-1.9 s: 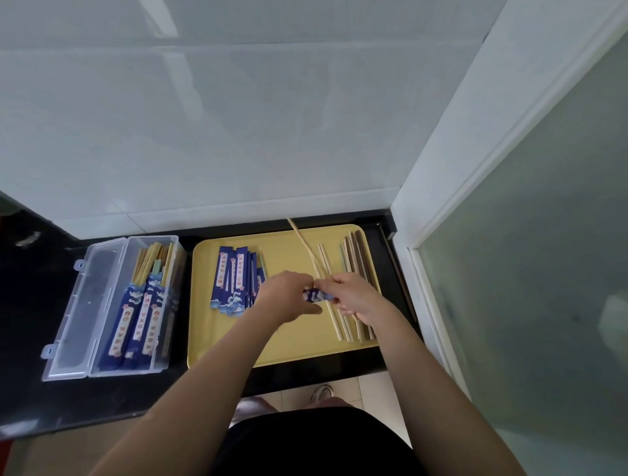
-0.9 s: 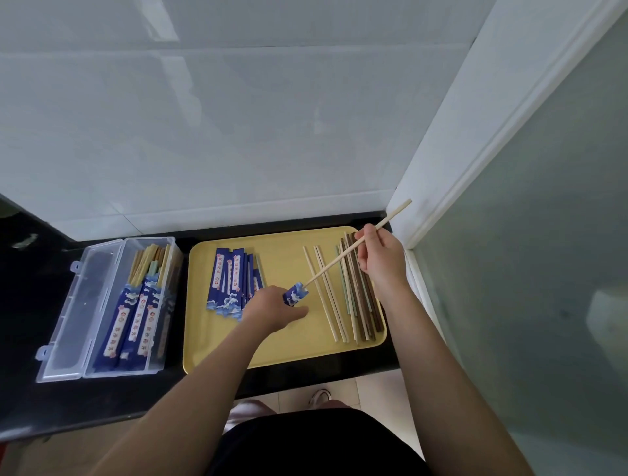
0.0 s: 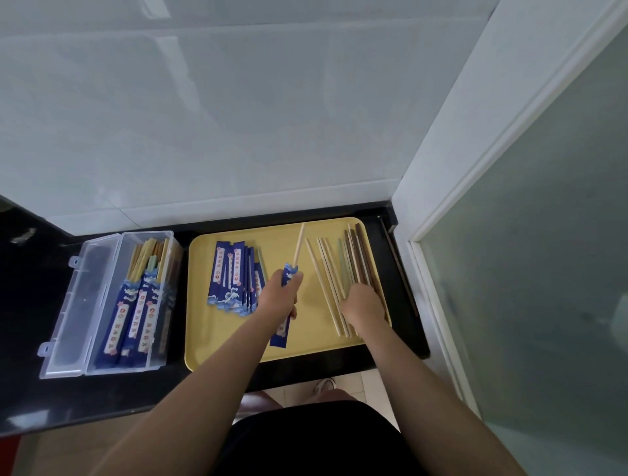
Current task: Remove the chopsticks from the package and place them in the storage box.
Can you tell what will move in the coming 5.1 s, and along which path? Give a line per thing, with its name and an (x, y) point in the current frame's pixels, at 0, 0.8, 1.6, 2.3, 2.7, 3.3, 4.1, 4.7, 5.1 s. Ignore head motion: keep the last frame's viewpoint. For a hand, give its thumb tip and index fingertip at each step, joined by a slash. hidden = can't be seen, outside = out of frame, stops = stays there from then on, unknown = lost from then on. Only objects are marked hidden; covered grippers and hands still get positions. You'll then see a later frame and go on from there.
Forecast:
blue paper chopstick sleeve: (285, 307) (296, 319) (292, 325) (296, 325) (299, 302) (293, 281) (280, 289) (209, 308) (138, 318)
light bamboo chopstick: (293, 266) (304, 283) (297, 282) (299, 282) (306, 254) (311, 260) (305, 261) (249, 262) (183, 273)
light bamboo chopstick: hidden hidden (347, 273) (339, 278) (343, 234) (355, 212) (310, 254) (247, 258) (181, 271)
left hand: (298, 271)/(296, 282) (306, 281)/(314, 297) (302, 289)/(309, 300) (302, 289)/(312, 297) (306, 269)/(312, 265) (303, 269)/(309, 280) (296, 258)/(308, 273) (254, 259)/(254, 273) (179, 274)/(183, 277)
right hand: (345, 299)/(346, 303) (353, 292)/(356, 287) (346, 298)/(346, 295) (343, 298)/(348, 297) (336, 231)/(331, 230) (372, 192)/(357, 203) (349, 204)/(339, 205) (277, 215)/(276, 224) (211, 230)/(211, 239)

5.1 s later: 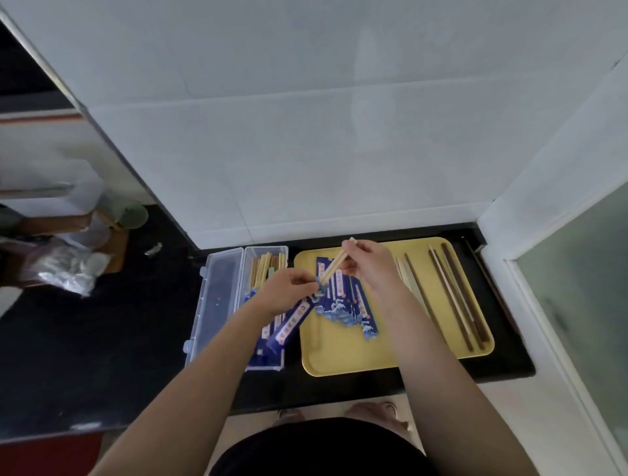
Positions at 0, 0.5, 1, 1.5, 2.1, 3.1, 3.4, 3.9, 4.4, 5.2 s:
blue paper chopstick sleeve: (294, 318) (256, 322) (260, 327) stops
light bamboo chopstick: (320, 282) (263, 283) hidden hidden hidden hidden hidden hidden hidden hidden
light bamboo chopstick: (318, 280) (261, 284) hidden hidden hidden hidden hidden hidden hidden hidden
blue paper chopstick sleeve: hidden (316, 274) (316, 277) (348, 276) (387, 288) (393, 296) (395, 288) (397, 285) (355, 312) (341, 309)
pale green chopstick: hidden hidden hidden hidden hidden hidden (438, 256) (438, 250) (356, 278) (352, 276)
pale green chopstick: (387, 276) (387, 276) (387, 276) (387, 276) (387, 276) (387, 276) (387, 276) (387, 276) (387, 276) (402, 236)
left hand: (318, 282)/(320, 285) (259, 285)/(255, 277) (266, 288)/(267, 280) (327, 283)/(332, 273) (393, 293)/(379, 299) (401, 300)/(389, 302) (398, 293)/(391, 283) (403, 289)/(399, 280) (368, 288)/(352, 282) (362, 291)/(354, 292)
right hand: (344, 244)/(341, 252) (282, 284)/(283, 278) (311, 284)/(313, 271) (357, 292)/(359, 297) (429, 298)/(425, 301) (429, 305)/(433, 306) (454, 249)/(451, 250) (460, 232)/(451, 239) (379, 298)/(379, 302) (405, 238)/(403, 237)

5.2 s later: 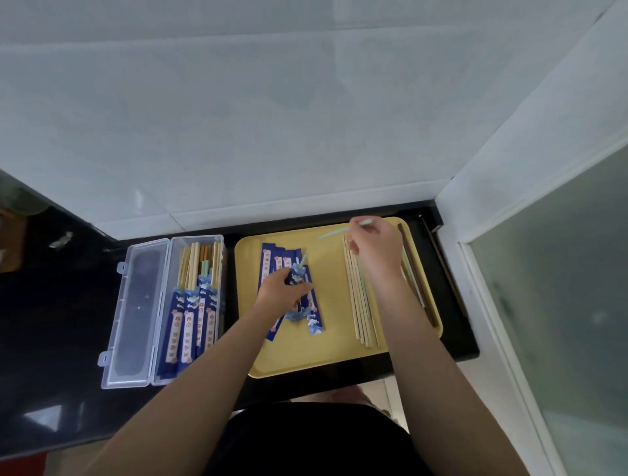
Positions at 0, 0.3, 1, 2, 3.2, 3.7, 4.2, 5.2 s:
blue paper chopstick sleeve: (284, 306) (307, 274) (352, 221) (194, 329) stops
pale green chopstick: (298, 267) (314, 265) (352, 208) (196, 288) hidden hidden hidden hidden
pale green chopstick: (345, 230) (369, 225) (375, 209) (185, 294) hidden hidden hidden hidden
blue paper chopstick sleeve: hidden hidden hidden (299, 299) (312, 291) (355, 276) (331, 290) (342, 286)
pale green chopstick: (364, 290) (364, 290) (364, 290) (364, 290) (364, 290) (364, 290) (364, 290) (400, 248)
left hand: (309, 283)/(300, 285) (328, 274)/(316, 280) (343, 223)/(351, 233) (193, 292)/(185, 270) (305, 300)/(307, 290) (359, 284)/(355, 257) (345, 289)/(336, 299) (354, 288)/(342, 296)
right hand: (353, 226)/(351, 225) (388, 195)/(377, 207) (363, 189)/(352, 187) (219, 304)/(218, 274) (314, 311)/(322, 307) (360, 270)/(358, 268) (368, 299)/(373, 291) (428, 227)/(418, 233)

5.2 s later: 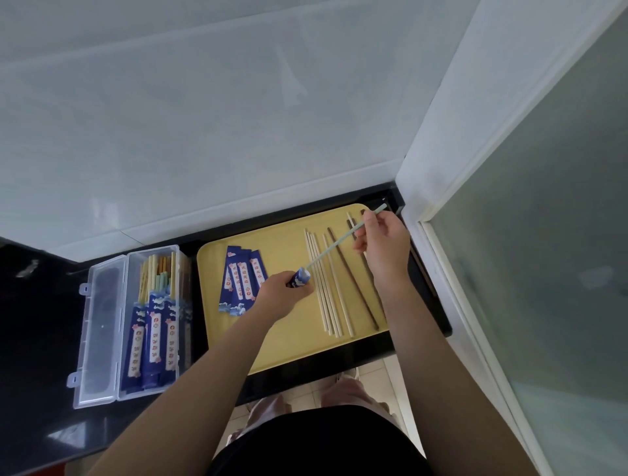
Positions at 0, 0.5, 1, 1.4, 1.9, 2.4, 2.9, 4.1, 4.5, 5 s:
blue paper chopstick sleeve: (296, 282) (304, 285) (315, 301) (314, 310) (315, 312) (306, 302) (293, 294) (135, 341) stops
pale green chopstick: (345, 237) (350, 240) (327, 262) (322, 271) (322, 271) (316, 264) (307, 268) (157, 285) hidden hidden
pale green chopstick: hidden hidden hidden hidden hidden (363, 228) (342, 228) (155, 286) hidden hidden
blue paper chopstick sleeve: hidden hidden hidden hidden hidden hidden hidden hidden (247, 271) (260, 274)
left hand: (312, 282)/(302, 291) (323, 282)/(319, 285) (343, 271)/(332, 279) (329, 278)/(328, 283) (329, 279)/(329, 282) (313, 270)/(324, 271) (296, 269)/(314, 280) (149, 290)/(147, 286) (156, 292)/(159, 287) (216, 288)/(224, 282)
right hand: (370, 212)/(361, 219) (370, 216)/(364, 222) (366, 257)/(363, 256) (377, 273)/(378, 264) (368, 276)/(374, 279) (370, 229)/(369, 224) (353, 204)/(347, 218) (192, 288)/(190, 293) (231, 295)/(248, 276) (268, 289)/(271, 292)

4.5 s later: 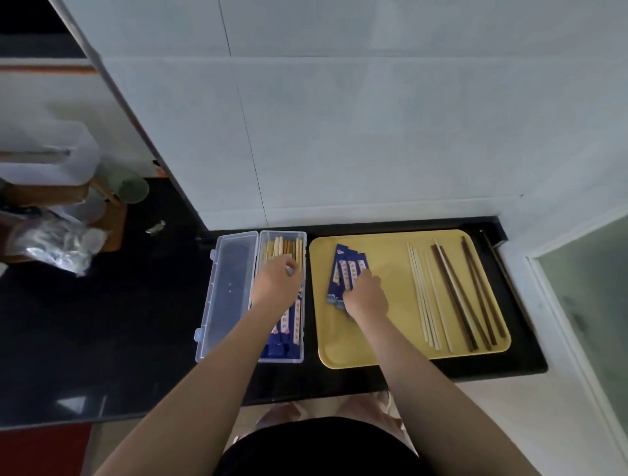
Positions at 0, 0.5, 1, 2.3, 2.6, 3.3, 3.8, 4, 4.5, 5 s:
blue paper chopstick sleeve: (362, 270) (373, 275) (405, 280) (392, 298) (399, 303) (396, 295) (390, 296) (391, 297) (396, 309) (409, 298)
light bamboo chopstick: hidden hidden hidden (457, 243) (492, 231) (491, 233) (480, 242) (480, 243) (483, 241) (454, 249)
left hand: (294, 269)/(297, 265) (346, 278)/(351, 274) (409, 286)/(398, 286) (410, 262)/(414, 278) (412, 261)/(426, 283) (416, 270)/(430, 289) (413, 265)/(426, 287) (409, 272)/(423, 290) (421, 276)/(424, 281) (434, 262)/(443, 281)
right hand: (345, 289)/(360, 275) (380, 290)/(381, 294) (424, 263)/(419, 268) (466, 256)/(459, 249) (493, 225)/(480, 227) (507, 218)/(494, 225) (495, 228)/(483, 233) (497, 229)/(487, 233) (497, 227)/(485, 234) (455, 239)/(446, 243)

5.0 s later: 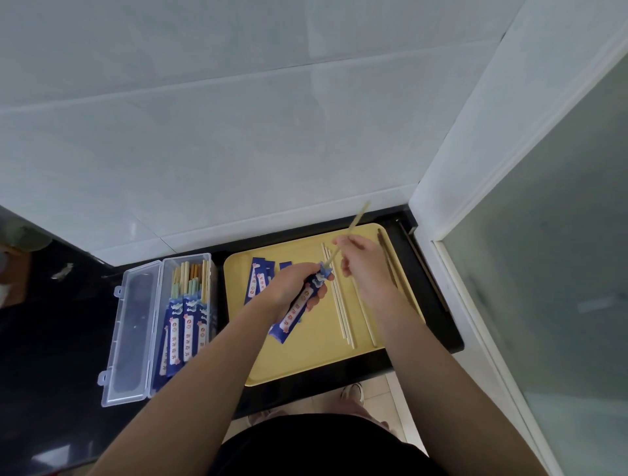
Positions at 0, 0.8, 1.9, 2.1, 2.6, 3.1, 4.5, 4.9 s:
blue paper chopstick sleeve: (298, 305) (297, 324) (299, 327) (309, 317) (296, 297) (304, 301) (285, 304) (271, 307)
light bamboo chopstick: (339, 249) (321, 283) (307, 290) (309, 276) (279, 262) (307, 256) (312, 263) (297, 274)
light bamboo chopstick: hidden hidden (336, 287) (333, 287) (304, 274) (345, 241) (316, 264) (300, 275)
left hand: (319, 266)/(331, 282) (317, 295)/(319, 298) (308, 296)/(312, 298) (312, 284)/(317, 288) (289, 268)/(291, 270) (309, 268)/(317, 273) (308, 270)/(316, 272) (292, 282)/(296, 288)
right hand: (338, 239)/(332, 244) (338, 269)/(335, 255) (342, 306)/(344, 307) (331, 295)/(331, 293) (345, 273)/(340, 265) (347, 239)/(341, 238) (361, 235)/(350, 217) (333, 237)/(330, 226)

